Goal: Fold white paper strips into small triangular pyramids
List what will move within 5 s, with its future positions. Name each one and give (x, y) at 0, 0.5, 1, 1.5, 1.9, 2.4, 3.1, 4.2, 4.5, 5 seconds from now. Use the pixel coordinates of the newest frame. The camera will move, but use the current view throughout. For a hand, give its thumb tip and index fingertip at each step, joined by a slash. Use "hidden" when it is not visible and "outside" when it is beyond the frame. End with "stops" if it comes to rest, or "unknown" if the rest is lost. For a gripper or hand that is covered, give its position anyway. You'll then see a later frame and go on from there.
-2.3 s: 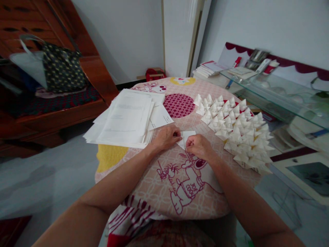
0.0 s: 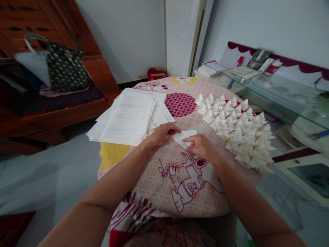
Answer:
left hand: (168, 136)/(180, 134) (177, 139)/(184, 141) (176, 139)/(183, 140) (177, 139)/(184, 140) (179, 141)/(185, 142) (179, 147)/(186, 149) (179, 148)/(188, 149) (179, 147)/(186, 147) (178, 147)/(185, 147) (179, 147)/(187, 144)
right hand: (189, 148)/(183, 141) (188, 148)/(180, 144) (188, 149)/(180, 147) (193, 150)/(188, 154) (198, 139)/(195, 133) (197, 148)/(189, 140) (194, 139)/(193, 143) (188, 135)/(186, 138) stops

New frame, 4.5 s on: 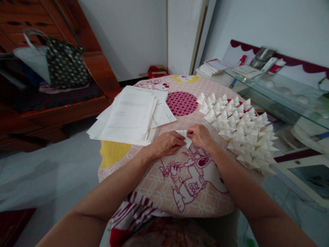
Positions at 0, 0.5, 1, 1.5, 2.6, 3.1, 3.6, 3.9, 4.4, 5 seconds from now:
right hand: (188, 135)/(187, 137) (188, 135)/(187, 137) (188, 135)/(187, 137) (190, 133)/(187, 133) (200, 133)/(197, 133) (195, 146)/(194, 153) (192, 148)/(192, 153) (192, 132)/(188, 128) (189, 133)/(186, 132) (189, 132)/(186, 133)

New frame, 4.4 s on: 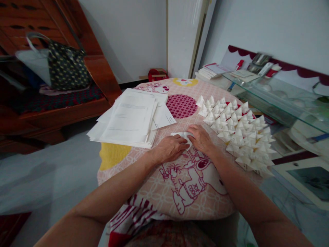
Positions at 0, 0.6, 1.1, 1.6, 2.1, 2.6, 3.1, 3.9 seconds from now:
right hand: (188, 135)/(185, 135) (189, 134)/(186, 135) (190, 135)/(189, 136) (192, 137)/(191, 142) (191, 137)/(190, 142) (192, 138)/(192, 144) (193, 139)/(193, 146) (195, 133)/(191, 133)

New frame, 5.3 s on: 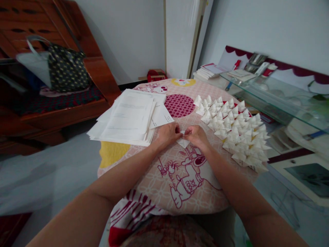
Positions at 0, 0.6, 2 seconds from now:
left hand: (179, 134)/(178, 133) (169, 136)/(177, 133) (178, 134)/(176, 137)
right hand: (183, 137)/(184, 136) (184, 138)/(184, 137) (191, 134)/(191, 129)

